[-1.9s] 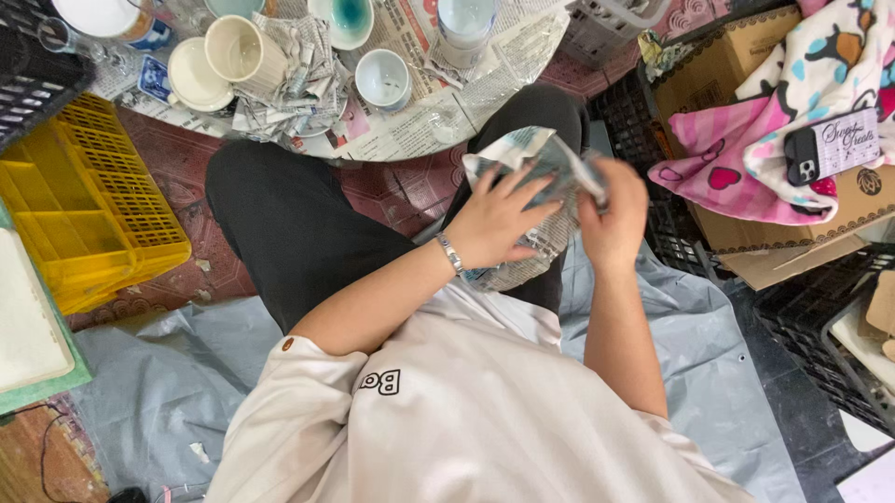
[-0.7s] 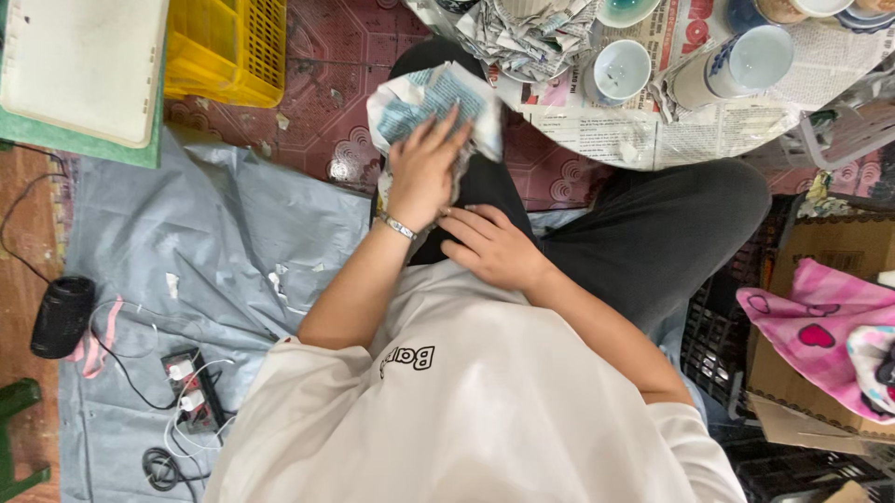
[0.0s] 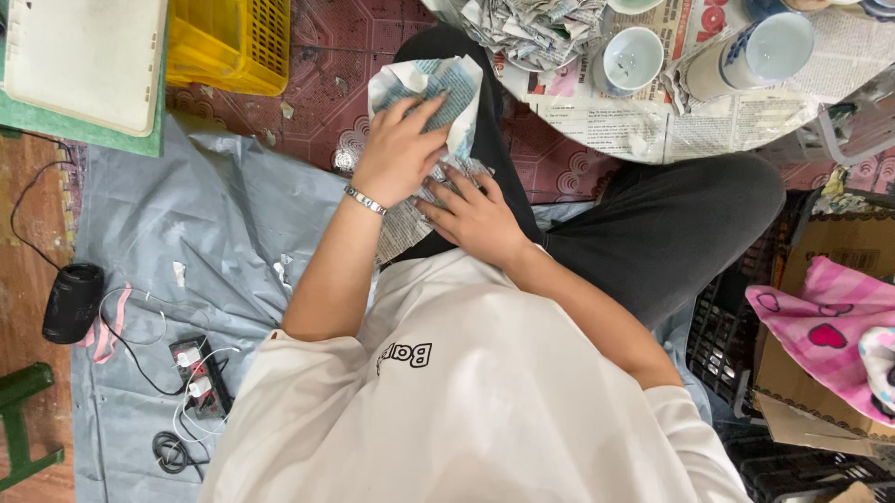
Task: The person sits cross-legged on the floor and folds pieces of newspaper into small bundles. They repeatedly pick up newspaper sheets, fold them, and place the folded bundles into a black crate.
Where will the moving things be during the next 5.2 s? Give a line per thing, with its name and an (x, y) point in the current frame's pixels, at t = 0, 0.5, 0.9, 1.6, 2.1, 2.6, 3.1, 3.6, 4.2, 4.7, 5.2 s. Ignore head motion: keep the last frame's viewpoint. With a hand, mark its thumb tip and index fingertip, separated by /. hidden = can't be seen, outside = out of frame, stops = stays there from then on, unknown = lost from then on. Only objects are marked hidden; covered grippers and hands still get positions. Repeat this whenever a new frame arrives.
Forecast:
newspaper piece with red headline and blue patch: (427, 133) (413, 155) (417, 156) (440, 174) (450, 178) (448, 176) (444, 174) (444, 169) stops
left hand: (438, 154)/(454, 128) (362, 156)/(396, 136) (359, 160)/(382, 135) (398, 226)/(387, 225) (394, 189)/(395, 185) (384, 176)/(382, 175) (381, 172)/(375, 148) (382, 167)/(367, 139) (415, 235)/(387, 145) (390, 218)/(374, 149) (408, 228)/(383, 191)
right hand: (438, 223)/(420, 204) (467, 225)/(437, 196) (459, 224)/(428, 195) (489, 229)/(478, 210) (501, 188)/(502, 178) (496, 177)/(498, 155) (495, 170)/(492, 149) (501, 158)/(509, 137) stops

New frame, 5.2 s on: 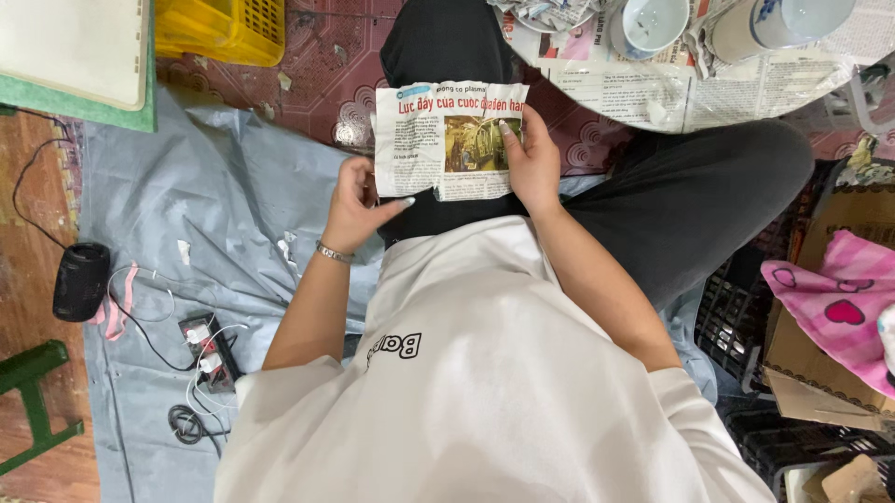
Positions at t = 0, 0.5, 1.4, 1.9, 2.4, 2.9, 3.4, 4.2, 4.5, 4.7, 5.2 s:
newspaper piece with red headline and blue patch: (450, 142) (451, 141) (448, 143) (449, 146) (445, 146) (444, 157) (441, 159) (460, 123) (464, 118) (462, 121) (417, 162)
left hand: (407, 207)/(382, 168) (416, 205)/(417, 177) (388, 188)/(400, 176) (402, 197)/(405, 171) (403, 191)/(406, 165) (366, 180)/(363, 158) (473, 200)/(456, 143) (477, 182)/(454, 127) (480, 172)/(453, 121) (465, 180)/(445, 129) (452, 198)/(449, 164)
right hand: (503, 131)/(511, 107) (501, 131)/(510, 107) (503, 129)/(510, 106) (504, 131)/(509, 108) (504, 131)/(509, 108) (501, 138)/(512, 109) (502, 154)/(516, 122) (549, 139)/(544, 138) (495, 161)/(491, 149) (510, 149)/(507, 136) (474, 201)/(441, 169)

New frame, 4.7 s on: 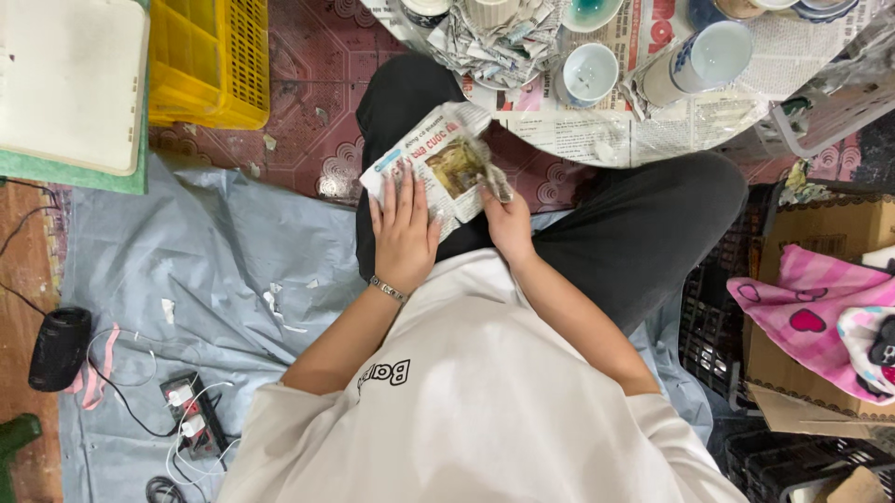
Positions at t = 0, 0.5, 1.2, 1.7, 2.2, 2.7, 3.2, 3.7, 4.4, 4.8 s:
newspaper piece with red headline and blue patch: (434, 168) (395, 206) (404, 195) (402, 197) (419, 200) (419, 196) (415, 191) (504, 165) (704, 54) (681, 52)
left hand: (440, 220)/(418, 176) (430, 237)/(426, 206) (432, 236)/(405, 184) (423, 212)/(422, 179) (442, 234)/(413, 161) (400, 218)/(378, 181) (409, 204)/(390, 181) (479, 196)/(479, 179) (634, 98)/(653, 103) (625, 89)/(642, 93)
right hand: (480, 190)/(476, 178) (450, 239)/(416, 212) (448, 237)/(419, 226) (438, 259)/(425, 237) (436, 198)/(442, 179) (464, 203)/(445, 189) (442, 199)/(454, 188) (542, 183)/(547, 161) (670, 99)/(749, 48) (661, 97)/(733, 45)

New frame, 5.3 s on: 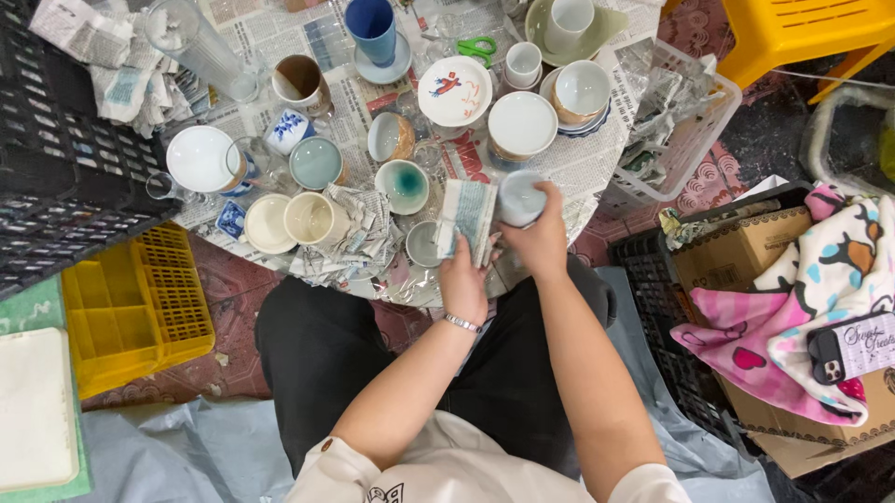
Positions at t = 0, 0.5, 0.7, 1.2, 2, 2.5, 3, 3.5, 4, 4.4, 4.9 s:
newspaper piece with red headline and blue patch: (467, 221) (493, 207) (491, 217) (489, 239) stops
stack of blue-and-white and cream cups: (516, 203) (572, 194) (553, 197) (501, 213) (508, 215) stops
newspaper sheet with green photo and black headline: hidden hidden hidden hidden outside outside outside (398, 152) (372, 420) (432, 418) (430, 409)
left hand: (460, 237)/(474, 229) (487, 219)/(491, 225) (499, 221)/(491, 232) (494, 321)/(496, 312) (390, 284)/(393, 288) (372, 270)/(379, 267) (379, 268)/(387, 265) (375, 288)/(391, 270) (392, 380)/(404, 320) (364, 391)/(410, 354) (405, 375)/(426, 370)
right hand: (499, 224)/(540, 186) (563, 199)/(614, 188) (534, 212)/(592, 184) (489, 241)/(520, 195) (530, 91)/(533, 59) outside outside (458, 184)/(417, 157) (416, 426)/(404, 391) (520, 337)/(508, 325) (411, 496)/(408, 466)

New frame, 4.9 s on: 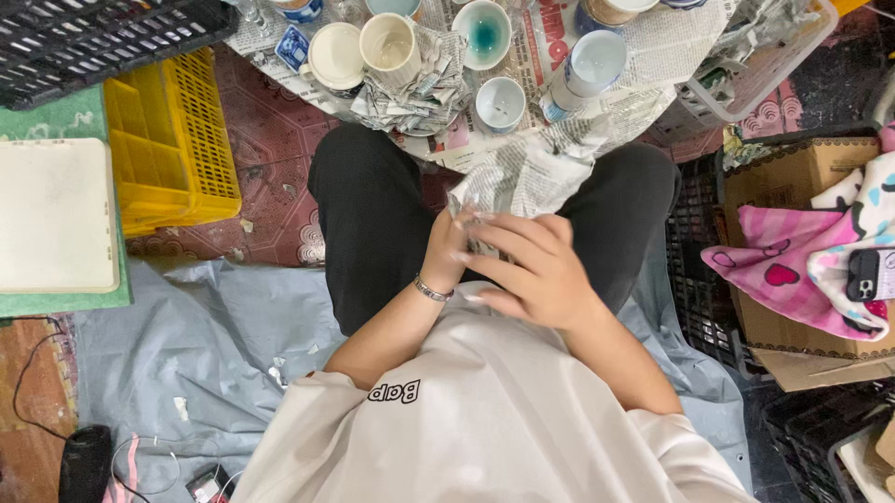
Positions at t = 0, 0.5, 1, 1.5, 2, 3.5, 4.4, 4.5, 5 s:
newspaper sheet with green photo and black headline: (520, 189) (509, 188) (515, 181) (537, 160) (455, 160) (357, 214) (362, 202) (353, 203) (381, 216)
black oval dish: hidden hidden hidden hidden (650, 106) (627, 84) stops
left hand: (466, 206)/(481, 212) (469, 209)/(471, 205) (465, 201)/(480, 183) (479, 189)/(489, 157) (395, 197)/(412, 176) (379, 274)/(371, 253) (305, 255)/(261, 234) (314, 263)/(249, 238) (355, 316)/(340, 263)
right hand: (485, 278)/(490, 243) (515, 225)/(523, 206) (510, 223)/(501, 220) (530, 204)/(517, 212) (651, 122)/(636, 137) (418, 258)/(385, 228) (436, 256)/(413, 240) (438, 246)/(419, 241) (454, 230)/(446, 206)

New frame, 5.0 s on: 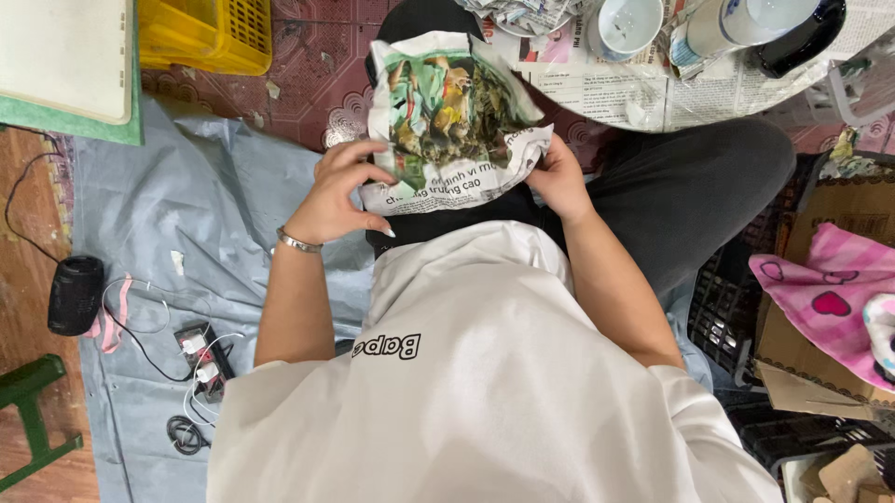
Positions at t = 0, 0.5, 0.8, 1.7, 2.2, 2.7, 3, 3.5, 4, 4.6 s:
newspaper sheet with green photo and black headline: (453, 129) (454, 135) (453, 133) (451, 139) (452, 135) (445, 147) (453, 153) (454, 155) (458, 151) (468, 136)
left hand: (391, 233)/(390, 171) (405, 199)/(402, 159) (378, 180)/(377, 170) (381, 154)/(382, 145) (380, 148)/(362, 113) (461, 190)/(457, 147) (477, 212)/(477, 169) (447, 171)/(419, 138) (455, 164)/(426, 113) (449, 145)/(427, 101)
right hand: (515, 170)/(516, 140) (520, 169)/(520, 130) (527, 170)/(522, 153) (526, 149)/(516, 147) (531, 138)/(527, 139) (520, 152)/(518, 149) (534, 136)/(525, 145) (527, 137)/(533, 128) (532, 131)/(542, 116) (544, 189)/(534, 210)

